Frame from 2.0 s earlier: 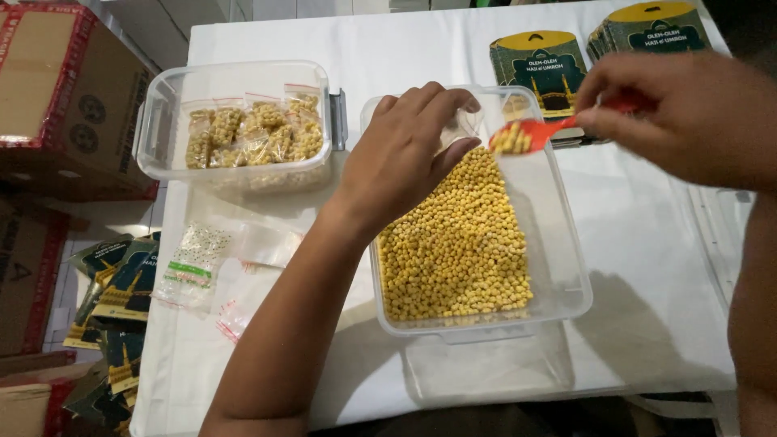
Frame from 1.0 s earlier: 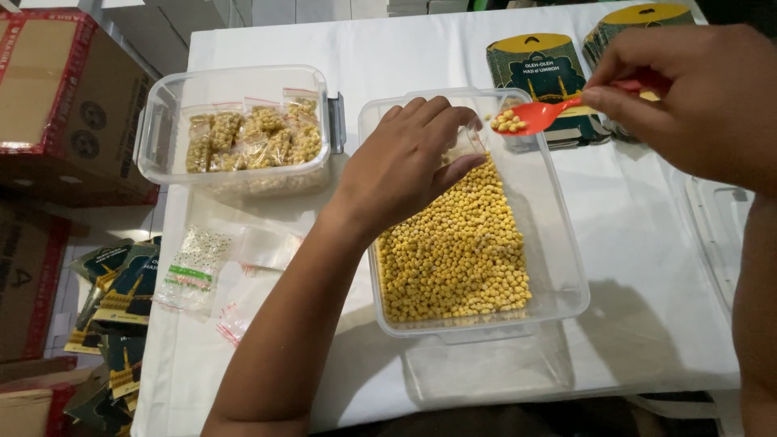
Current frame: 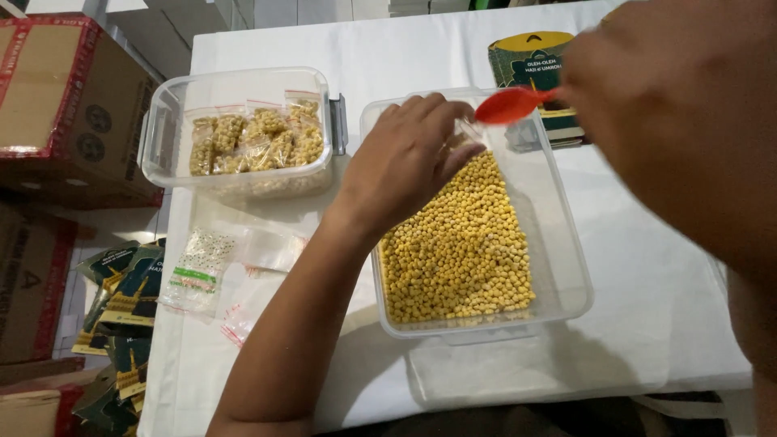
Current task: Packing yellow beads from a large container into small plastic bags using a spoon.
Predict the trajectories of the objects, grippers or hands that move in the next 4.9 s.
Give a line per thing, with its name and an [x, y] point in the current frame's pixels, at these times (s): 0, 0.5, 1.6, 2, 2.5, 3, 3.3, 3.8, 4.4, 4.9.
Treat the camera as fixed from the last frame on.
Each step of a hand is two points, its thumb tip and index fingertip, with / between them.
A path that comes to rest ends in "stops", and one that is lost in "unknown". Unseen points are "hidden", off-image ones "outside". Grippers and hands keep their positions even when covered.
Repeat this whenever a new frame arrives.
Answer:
red plastic spoon: [546, 96] [460, 245] [579, 91] [551, 100] [568, 79] [443, 236] [449, 269] [510, 187] [548, 100] [567, 116]
small clear zip bag: [463, 137] [438, 111] [467, 137] [466, 139] [451, 123] [444, 109] [444, 109] [449, 130] [458, 140] [458, 119]
left hand: [481, 149]/[472, 120] [447, 107]/[451, 88] [488, 151]/[475, 124] [489, 154]/[472, 121] [476, 133]/[466, 108] [462, 119]/[455, 96] [457, 116]/[455, 96] [473, 141]/[458, 116] [483, 153]/[468, 126] [474, 136]/[463, 105]
right hand: [550, 68]/[617, 100] [481, 245]/[457, 233] [610, 72]/[604, 81] [577, 79]/[579, 89] [590, 58]/[604, 66] [480, 238]/[457, 233] [474, 260]/[472, 271] [529, 184]/[523, 195] [577, 84]/[574, 89] [583, 100]/[597, 111]

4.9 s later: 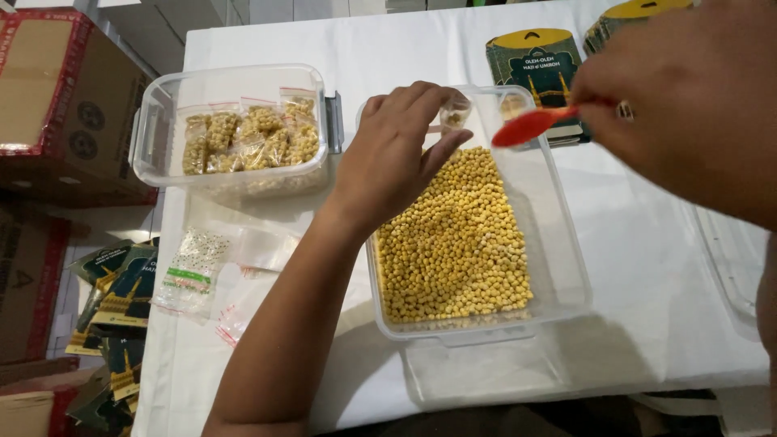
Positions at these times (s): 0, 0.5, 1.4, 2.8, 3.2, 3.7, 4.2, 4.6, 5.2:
red plastic spoon: [562, 113] [458, 279] [543, 98] [553, 102] [488, 204] [437, 223] stops
small clear zip bag: [452, 117] [445, 119] [451, 134] [451, 130] [434, 124] [454, 119] [456, 128] [460, 132] [452, 120]
left hand: [468, 133]/[457, 102] [465, 131]/[456, 111] [476, 148]/[460, 118] [473, 145]/[455, 116] [477, 148]/[440, 88] [452, 109]/[445, 92] [450, 108]/[447, 107] [465, 118]/[451, 115] [442, 103]/[437, 108]
right hand: [578, 97]/[592, 107] [481, 264]/[479, 281] [565, 90]/[577, 86] [578, 94]/[588, 94] [500, 206]/[495, 204] [485, 97]/[486, 103] [477, 106]/[481, 111] [467, 115]/[470, 117] [480, 100]/[483, 102]

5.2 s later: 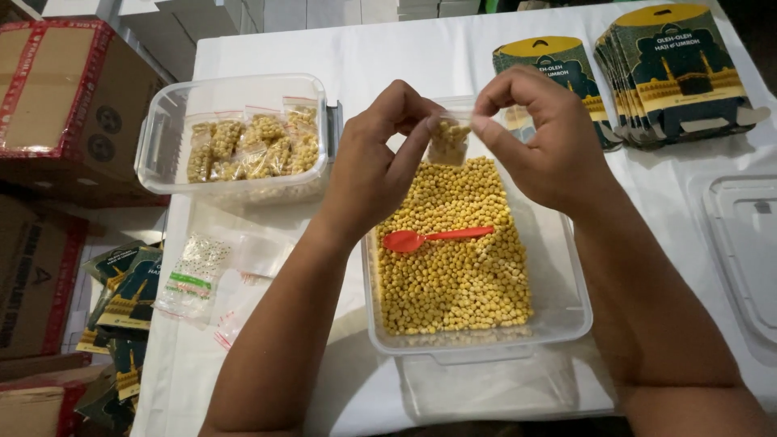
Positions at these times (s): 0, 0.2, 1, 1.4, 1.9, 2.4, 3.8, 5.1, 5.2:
small clear zip bag: [449, 137] [458, 146] [310, 78] hidden hidden hidden hidden hidden hidden
small clear zip bag: hidden hidden hidden hidden hidden hidden [289, 235] [453, 149] [450, 145]
left hand: [438, 121]/[434, 125] [452, 132]/[452, 130] [314, 75]/[275, 32] [296, 121]/[302, 119] [307, 138]/[296, 155] [262, 341]/[254, 335] [311, 243]/[291, 171] [452, 137]/[456, 147] [450, 140]/[443, 158]
right hand: [478, 118]/[482, 118] [466, 125]/[471, 128] [448, 141]/[442, 119] [442, 155]/[436, 129] [438, 164]/[434, 141] [436, 170]/[435, 150] [443, 187]/[435, 159] [451, 154]/[460, 154] [452, 150]/[461, 151]

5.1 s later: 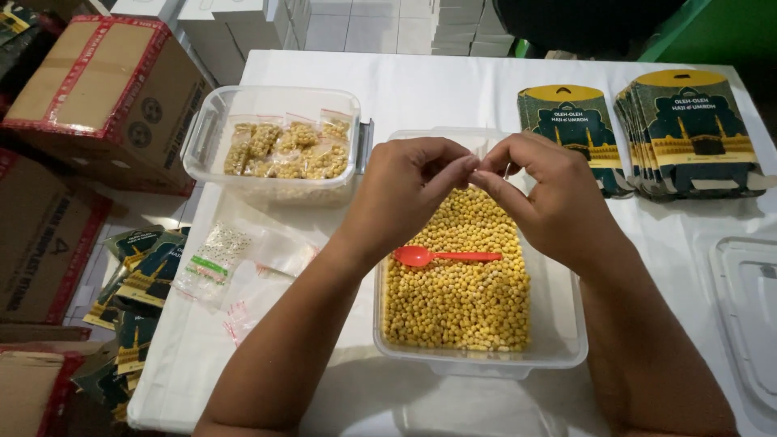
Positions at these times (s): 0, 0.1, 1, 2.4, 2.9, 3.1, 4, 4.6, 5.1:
red plastic spoon: [447, 256] [447, 256] [447, 256] [447, 256] [445, 258] [427, 250] [447, 264] [450, 276] [514, 233]
small clear zip bag: [475, 174] [473, 170] [485, 178] [471, 167] [456, 169] [455, 169] [455, 165] [457, 168] [456, 180]
left hand: [476, 163]/[478, 172] [474, 165]/[465, 181] [498, 193]/[503, 143] [491, 182]/[478, 151] [476, 178]/[459, 158] [475, 180]/[456, 155] [477, 174]/[460, 147] [481, 178]/[464, 146] [483, 195]/[470, 162]
right hand: [473, 178]/[481, 179] [474, 175]/[482, 177] [495, 175]/[489, 180] [511, 180]/[511, 159] [462, 268]/[449, 248] [477, 250]/[465, 249] [505, 269]/[478, 269] [466, 269]/[489, 280] [525, 233]/[547, 244]

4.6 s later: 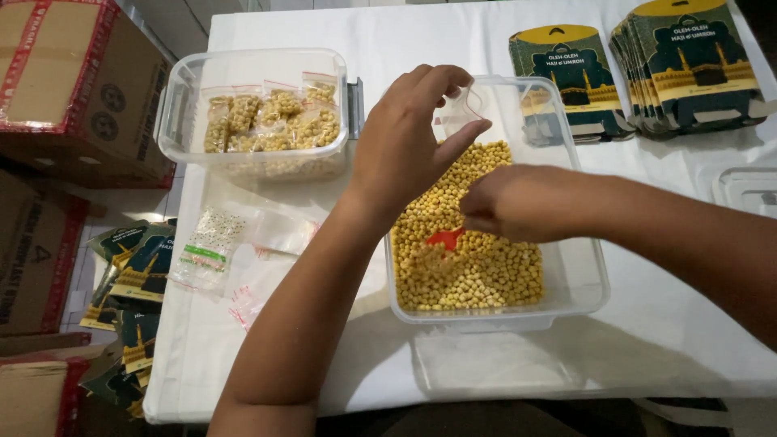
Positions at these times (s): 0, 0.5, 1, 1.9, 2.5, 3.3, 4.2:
red plastic spoon: [458, 233] [524, 181] [571, 119] [537, 156] [495, 213] [588, 104] [564, 115]
small clear zip bag: [460, 114] [459, 129] [469, 145] [464, 130] [464, 118] [476, 136] [476, 141]
left hand: [486, 123]/[466, 89] [489, 142]/[472, 107] [499, 168]/[484, 128] [492, 139]/[475, 106] [491, 128]/[470, 91] [506, 156]/[488, 113] [511, 161]/[492, 118]
right hand: [474, 225]/[500, 233] [534, 179]/[557, 189] [588, 117]/[617, 114] [547, 135]/[540, 163] [511, 204]/[516, 219] [610, 92]/[611, 89] [577, 95]/[592, 112]

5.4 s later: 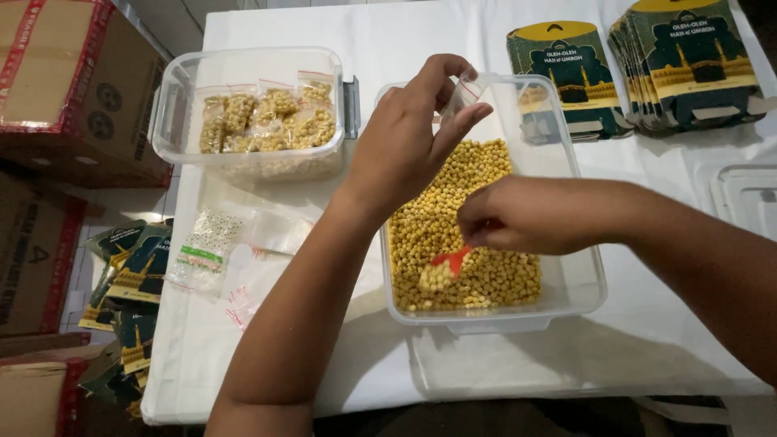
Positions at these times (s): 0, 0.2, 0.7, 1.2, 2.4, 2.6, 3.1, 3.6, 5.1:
red plastic spoon: [463, 252] [487, 215] [581, 103] [576, 101] [467, 262] [467, 244] [542, 161] [582, 100] [448, 253]
small clear zip bag: [463, 100] [456, 99] [469, 120] [475, 131] [470, 119] [467, 105] [466, 116] [475, 132] [463, 112]
left hand: [485, 110]/[468, 81] [478, 103]/[464, 79] [497, 134]/[474, 101] [506, 152]/[479, 110] [488, 118]/[475, 92] [485, 110]/[467, 83] [494, 127]/[473, 94] [506, 152]/[484, 108] [485, 124]/[469, 92]
right hand: [474, 247]/[477, 254] [497, 213]/[501, 219] [605, 90]/[608, 91] [600, 88]/[610, 88] [500, 250]/[484, 260] [490, 232]/[491, 250] [563, 155]/[562, 159] [609, 85]/[617, 86] [483, 241]/[462, 251]

